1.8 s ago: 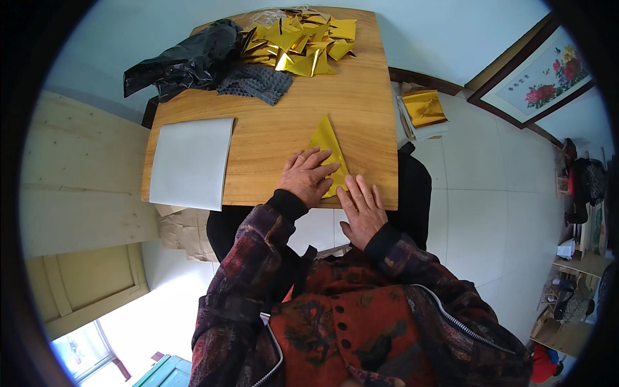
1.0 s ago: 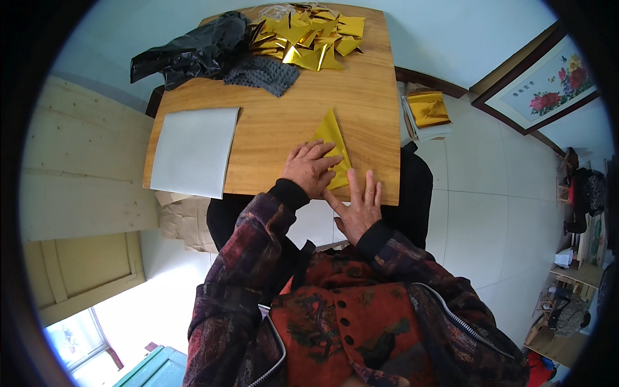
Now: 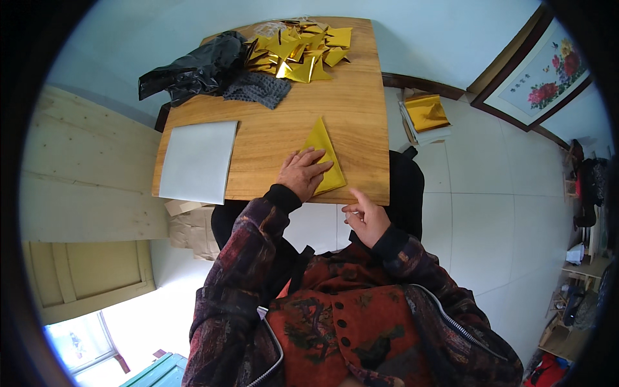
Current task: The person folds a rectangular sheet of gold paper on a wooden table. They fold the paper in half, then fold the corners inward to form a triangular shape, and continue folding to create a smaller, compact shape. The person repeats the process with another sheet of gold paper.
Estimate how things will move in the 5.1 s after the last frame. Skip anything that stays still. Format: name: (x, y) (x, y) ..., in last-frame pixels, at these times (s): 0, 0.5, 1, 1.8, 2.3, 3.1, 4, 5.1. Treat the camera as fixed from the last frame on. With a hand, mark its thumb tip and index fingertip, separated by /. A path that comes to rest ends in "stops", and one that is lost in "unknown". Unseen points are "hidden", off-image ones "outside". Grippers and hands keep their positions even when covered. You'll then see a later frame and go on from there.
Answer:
folded gold foil paper: (323, 157) (321, 179) (323, 186) (322, 192) (304, 197) (292, 216) (304, 206) (347, 208)
left hand: (319, 178)/(329, 164) (319, 206)/(329, 190) (278, 213)/(283, 205) (325, 254)/(317, 259) (318, 243)/(320, 236) (297, 224)/(301, 200) (321, 239)/(322, 229) (301, 235)/(305, 240)
right hand: (348, 214)/(349, 192) (342, 217)/(344, 200) (344, 207)/(343, 197) (339, 225)/(334, 213) (331, 228)/(327, 225) (324, 233)/(325, 232) (334, 227)/(326, 222) (341, 224)/(337, 218)

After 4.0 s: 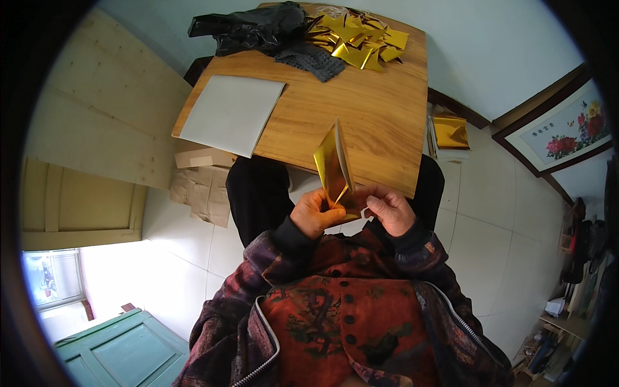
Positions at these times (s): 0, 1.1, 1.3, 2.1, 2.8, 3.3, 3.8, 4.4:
folded gold foil paper: (337, 177) (380, 188) (377, 183) (375, 175) (376, 173) (365, 170) stops
left hand: (345, 213)/(347, 205) (328, 203)/(329, 210) (325, 197)/(330, 205) (307, 167)/(333, 185) (329, 181)/(329, 181) (336, 152)/(344, 142) (349, 167)/(358, 144) (352, 171)/(358, 141)
right hand: (362, 204)/(354, 198) (371, 202)/(367, 195) (370, 200)/(364, 195) (381, 187)/(374, 185) (375, 189)/(372, 184) (375, 163)/(373, 159) (378, 177)/(370, 160) (378, 193)/(369, 177)

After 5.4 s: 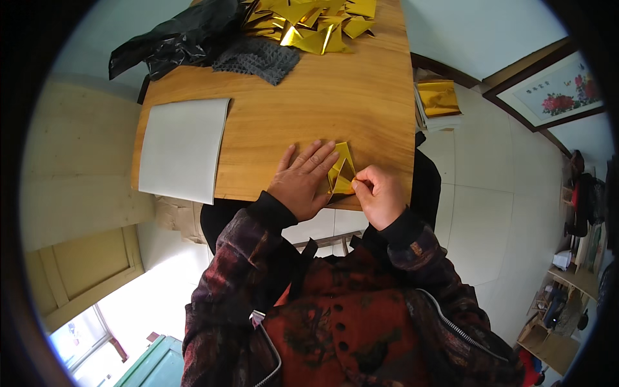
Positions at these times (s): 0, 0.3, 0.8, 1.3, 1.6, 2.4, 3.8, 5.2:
left hand: (324, 192)/(335, 153) (322, 195)/(334, 154) (321, 194)/(335, 155) (326, 182)/(346, 162) (325, 181)/(344, 162) stops
right hand: (353, 181)/(358, 182) (353, 181)/(359, 182) (353, 180)/(361, 181) (354, 176)/(360, 176) (365, 182)/(363, 176) (351, 201)/(352, 185) (340, 214)/(335, 185) (362, 179)/(357, 187)

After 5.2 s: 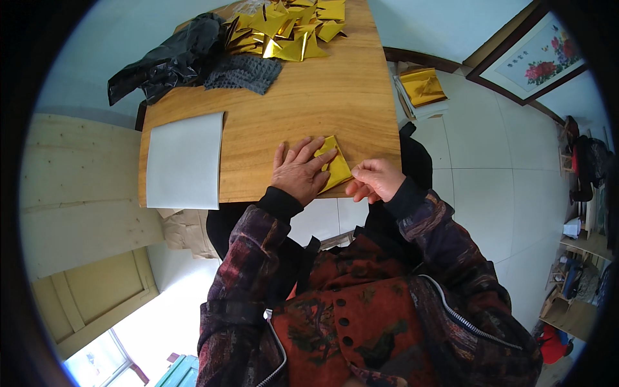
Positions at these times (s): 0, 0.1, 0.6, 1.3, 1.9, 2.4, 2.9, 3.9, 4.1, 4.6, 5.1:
folded gold foil paper: (334, 164) (333, 163) (333, 164) (330, 162) (326, 160) (327, 160) (326, 157) (331, 212) (333, 219) (337, 216) (325, 194)
right hand: (354, 169)/(351, 178) (353, 170)/(352, 179) (349, 175)/(360, 174) (340, 213)/(331, 178) (336, 219)/(335, 175) (333, 217)/(317, 180) (332, 216)/(311, 190) (349, 210)/(339, 193) (354, 203)/(348, 207) (342, 200)/(349, 201) (338, 178)/(337, 171)

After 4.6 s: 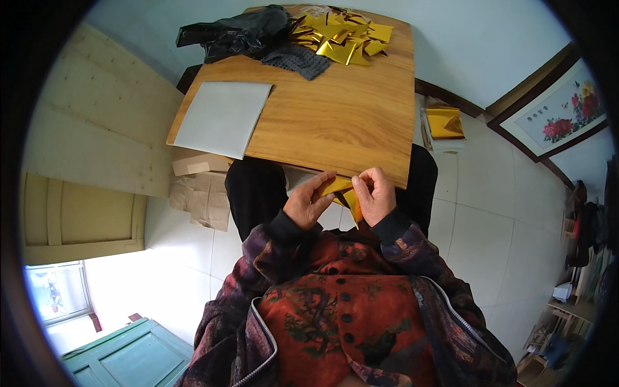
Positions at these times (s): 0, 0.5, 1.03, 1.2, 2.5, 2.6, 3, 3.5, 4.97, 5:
folded gold foil paper: (345, 193) (339, 174) (340, 144) (345, 146) stops
left hand: (331, 197)/(333, 174) (329, 185)/(326, 159) (333, 165)/(331, 131) (343, 173)/(343, 136) (344, 178)/(348, 142) (344, 177)/(349, 142) (345, 177)/(350, 143) (346, 177)/(351, 149) stops
right hand: (353, 179)/(359, 183) (353, 164)/(354, 160) (342, 176)/(355, 137) (340, 183)/(353, 139) (352, 193)/(363, 146) (354, 192)/(363, 144) (360, 178)/(365, 144) (360, 176)/(364, 146) (370, 191)/(365, 157) (370, 191)/(365, 157)

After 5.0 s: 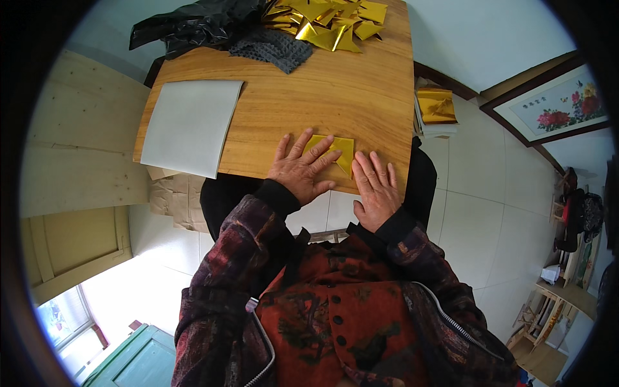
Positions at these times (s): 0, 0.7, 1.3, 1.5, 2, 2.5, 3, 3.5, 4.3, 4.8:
right hand: (362, 199)/(356, 163) (356, 187)/(354, 162) (345, 187)/(342, 153) (328, 204)/(341, 150) (325, 197)/(339, 144) (330, 196)/(341, 143) (331, 194)/(339, 143) (331, 191)/(337, 143) (347, 227)/(344, 187) (328, 180)/(328, 141)

